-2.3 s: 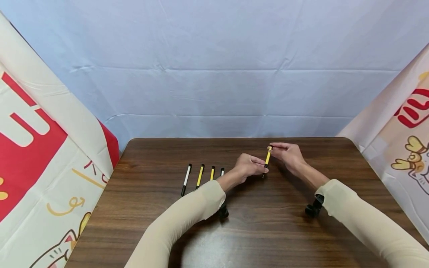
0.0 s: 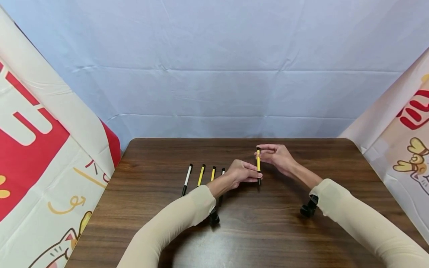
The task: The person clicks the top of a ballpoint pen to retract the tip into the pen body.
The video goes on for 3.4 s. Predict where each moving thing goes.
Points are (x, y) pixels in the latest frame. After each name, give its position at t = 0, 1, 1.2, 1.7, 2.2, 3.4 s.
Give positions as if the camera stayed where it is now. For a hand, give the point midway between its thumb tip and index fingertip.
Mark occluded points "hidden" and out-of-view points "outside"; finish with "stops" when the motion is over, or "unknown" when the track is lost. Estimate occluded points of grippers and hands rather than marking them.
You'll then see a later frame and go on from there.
yellow and black ballpoint pen: (259, 167) (249, 174) (247, 175) (242, 179) (238, 183) (235, 187)
left hand: (266, 173) (256, 179) (253, 181) (247, 186) (244, 190) (241, 195)
right hand: (263, 150) (255, 157) (253, 158) (248, 163) (244, 166) (240, 171)

